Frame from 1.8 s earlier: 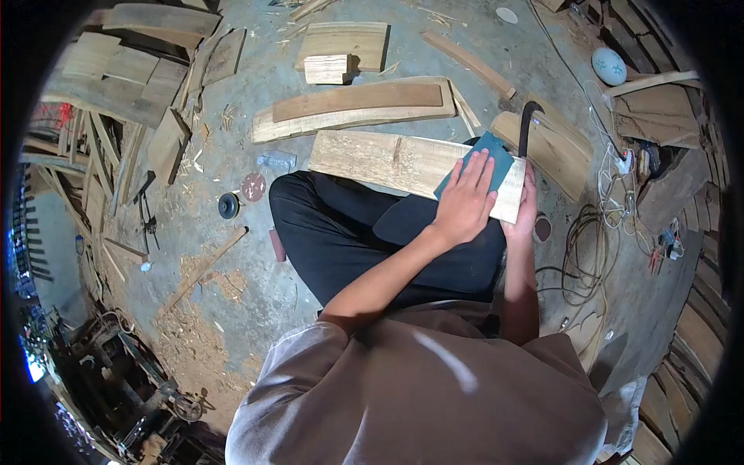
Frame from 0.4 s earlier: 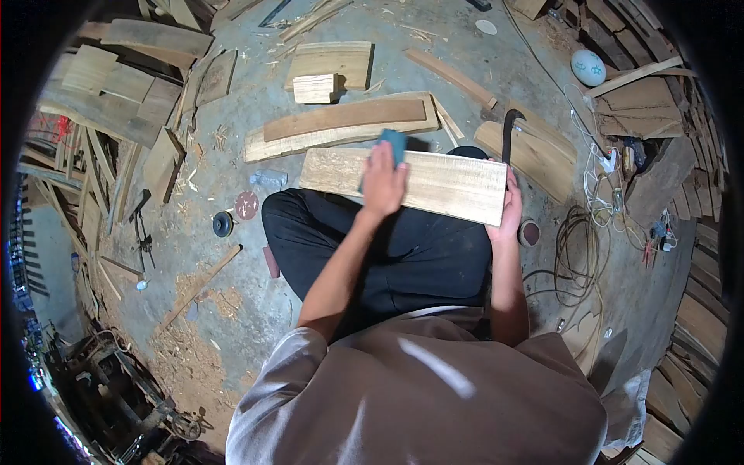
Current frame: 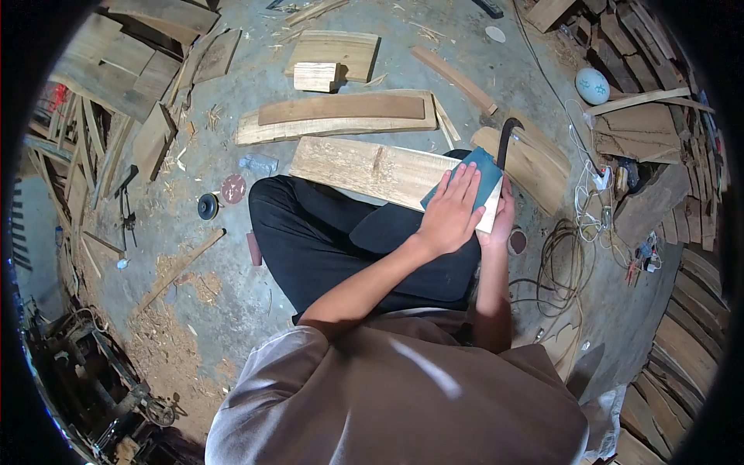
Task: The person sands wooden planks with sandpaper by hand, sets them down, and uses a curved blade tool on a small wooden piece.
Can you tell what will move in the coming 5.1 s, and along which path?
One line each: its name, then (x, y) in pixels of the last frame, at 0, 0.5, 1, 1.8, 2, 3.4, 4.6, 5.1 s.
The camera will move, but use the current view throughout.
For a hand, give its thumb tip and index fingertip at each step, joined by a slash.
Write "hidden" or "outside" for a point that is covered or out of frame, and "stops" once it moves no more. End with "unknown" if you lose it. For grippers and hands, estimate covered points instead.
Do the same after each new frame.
teal sandpaper sheet: (467, 179) (379, 158) (308, 141) (478, 178) (469, 176) (347, 143) (333, 141) (306, 140)
left hand: (483, 212)/(477, 173) (392, 178)/(381, 148) (320, 144)/(303, 136) (493, 213)/(486, 173) (480, 209)/(479, 171) (366, 152)/(344, 139) (343, 153)/(328, 137) (323, 145)/(303, 138)

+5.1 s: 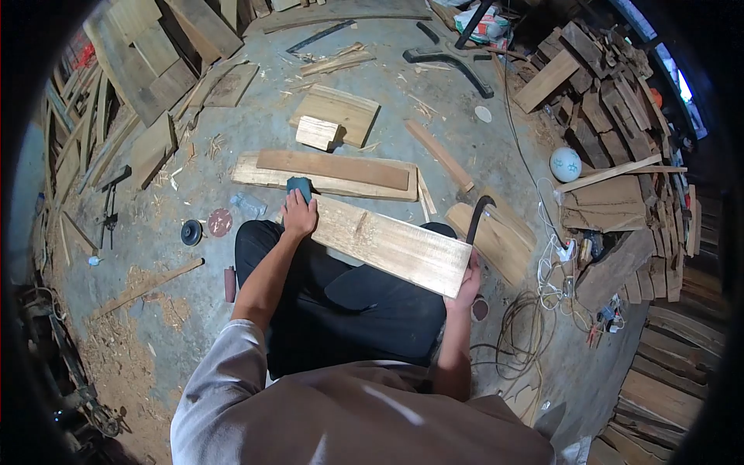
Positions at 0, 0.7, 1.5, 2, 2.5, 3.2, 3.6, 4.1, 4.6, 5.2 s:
long pale wooden plank: (374, 239) (372, 238) (377, 216) (372, 213) (374, 218) (370, 214) (373, 214) (368, 212) stops
teal sandpaper sheet: (299, 192) (412, 230) (444, 245) (449, 243) (341, 193) (323, 185) (437, 233) (432, 232) (362, 202) (286, 173)
left hand: (313, 200)/(296, 190) (425, 256)/(415, 222) (457, 278)/(456, 234) (464, 246)/(466, 220) (349, 190)/(347, 176) (331, 185)/(331, 175) (444, 243)/(463, 212) (447, 237)/(450, 225) (366, 200)/(364, 192) (285, 175)/(280, 164)
right hand: (475, 259)/(466, 244) (452, 256)/(465, 244) (462, 257)/(479, 237) (488, 243)/(471, 241) (486, 244)/(468, 249) (486, 245)/(467, 251) (484, 246)/(468, 250) (478, 242)/(462, 244) stops

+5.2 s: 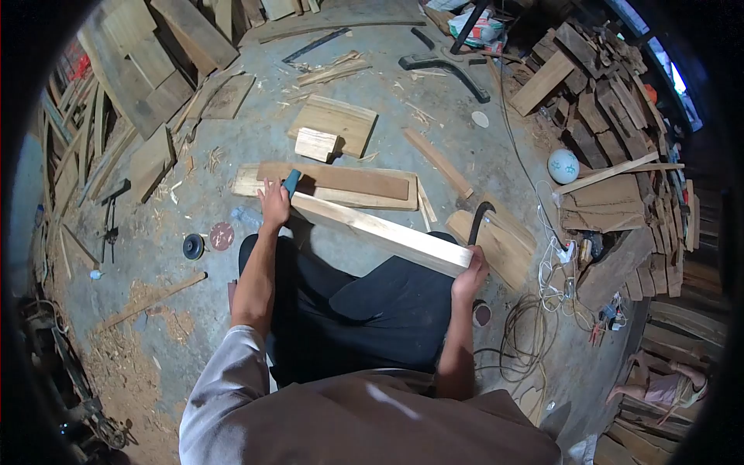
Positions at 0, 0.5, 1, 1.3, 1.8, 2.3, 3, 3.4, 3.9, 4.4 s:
long pale wooden plank: (369, 228) (370, 229) (373, 230) (368, 225) (368, 228) (369, 229) (384, 231) (387, 231) (379, 230) (372, 229)
teal sandpaper sheet: (286, 186) (388, 226) (447, 248) (425, 238) (350, 212) (290, 189) (371, 213) (443, 244) (416, 235) (347, 207)
left hand: (286, 188)/(280, 177) (399, 229)/(408, 203) (460, 258)/(466, 239) (440, 246)/(445, 229) (359, 211)/(358, 208) (287, 185)/(288, 186) (373, 212)/(372, 209) (456, 249)/(458, 237) (426, 240)/(427, 229) (351, 209)/(352, 204)

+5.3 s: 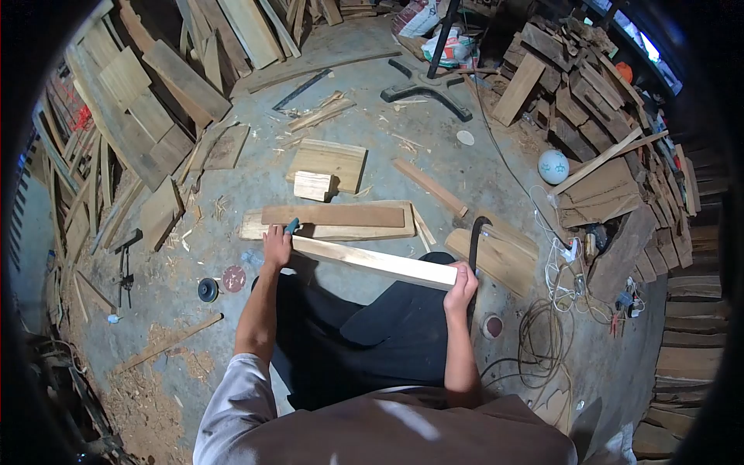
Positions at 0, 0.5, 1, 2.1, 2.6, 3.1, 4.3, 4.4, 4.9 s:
teal sandpaper sheet: (287, 230) (357, 244) (437, 262) (311, 235) (281, 225) (347, 239) (373, 251) (358, 249) (297, 232)
left hand: (288, 232)/(283, 228) (373, 243)/(372, 235) (459, 270)/(456, 254) (316, 234)/(315, 227) (283, 228)/(277, 219) (356, 240)/(355, 228) (390, 252)/(387, 246) (372, 249)/(370, 244) (298, 231)/(297, 226)

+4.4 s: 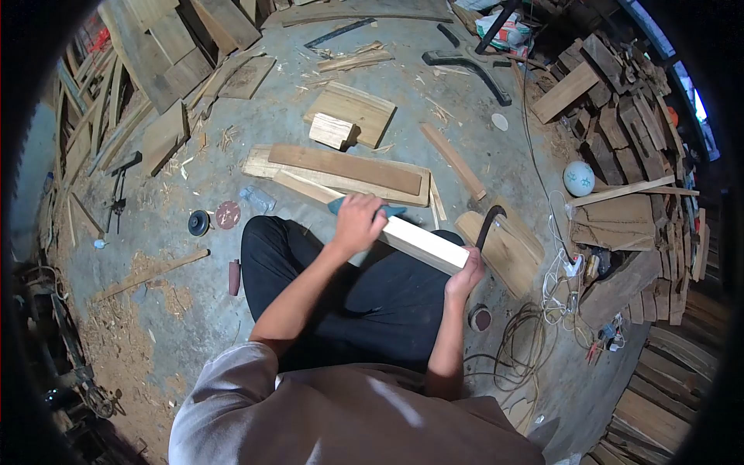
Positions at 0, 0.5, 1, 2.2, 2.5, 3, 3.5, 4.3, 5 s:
long pale wooden plank: (369, 216) (367, 218) (362, 217) (367, 224) (368, 237) (394, 249) (382, 245) (409, 265) (305, 249)
teal sandpaper sheet: (369, 210) (304, 177) (291, 172) (411, 239) (410, 251) (431, 273) (401, 268) (311, 202) (203, 288)
left hand: (384, 214)/(382, 208) (306, 176)/(305, 171) (292, 172)/(289, 168) (433, 252)/(424, 234) (426, 262)/(418, 244) (432, 294)/(444, 267) (397, 280)/(402, 266) (311, 180)/(324, 196) (200, 277)/(185, 274)
right hand: (477, 251)/(459, 252) (477, 253)/(459, 253) (475, 254)/(458, 255) (473, 258)/(455, 254) (486, 279)/(470, 263) (501, 286)/(488, 275) (454, 282)/(461, 274) (503, 336)/(515, 315) (378, 206)/(386, 214)

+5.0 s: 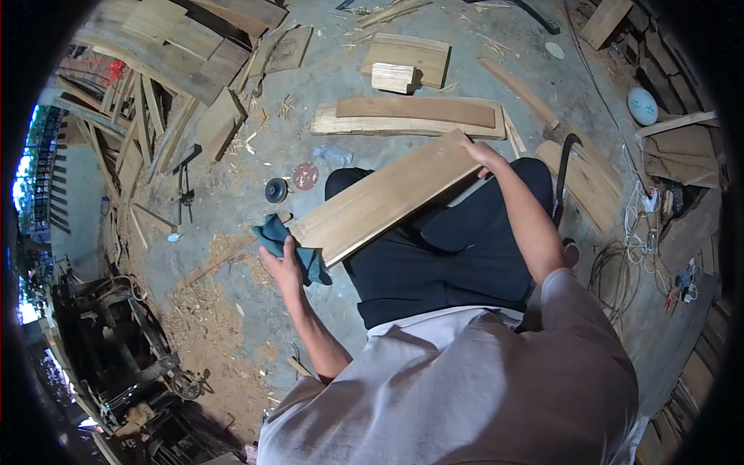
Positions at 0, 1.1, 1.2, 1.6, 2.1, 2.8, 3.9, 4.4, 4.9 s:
long pale wooden plank: (393, 192) (399, 194) (400, 194) (401, 192) (402, 197) (400, 197) (409, 190) (399, 197) (399, 197)
teal sandpaper sheet: (291, 248) (354, 208) (343, 212) (341, 218) (450, 165) (436, 157) (367, 199) (455, 158) (469, 159)
left hand: (287, 236)/(270, 238) (302, 230)/(312, 205) (297, 232)/(314, 205) (299, 239)/(318, 207) (297, 229)/(316, 208) (294, 228)/(314, 221) (295, 213)/(314, 211) (300, 210)/(312, 201) (292, 214)/(311, 205)
right hand: (459, 141)/(466, 150) (349, 200)/(336, 185) (344, 215)/(329, 200) (345, 238)/(324, 222) (442, 151)/(444, 135) (432, 157)/(433, 142) (372, 217)/(356, 194) (449, 153)/(454, 139) (464, 151)/(474, 140)

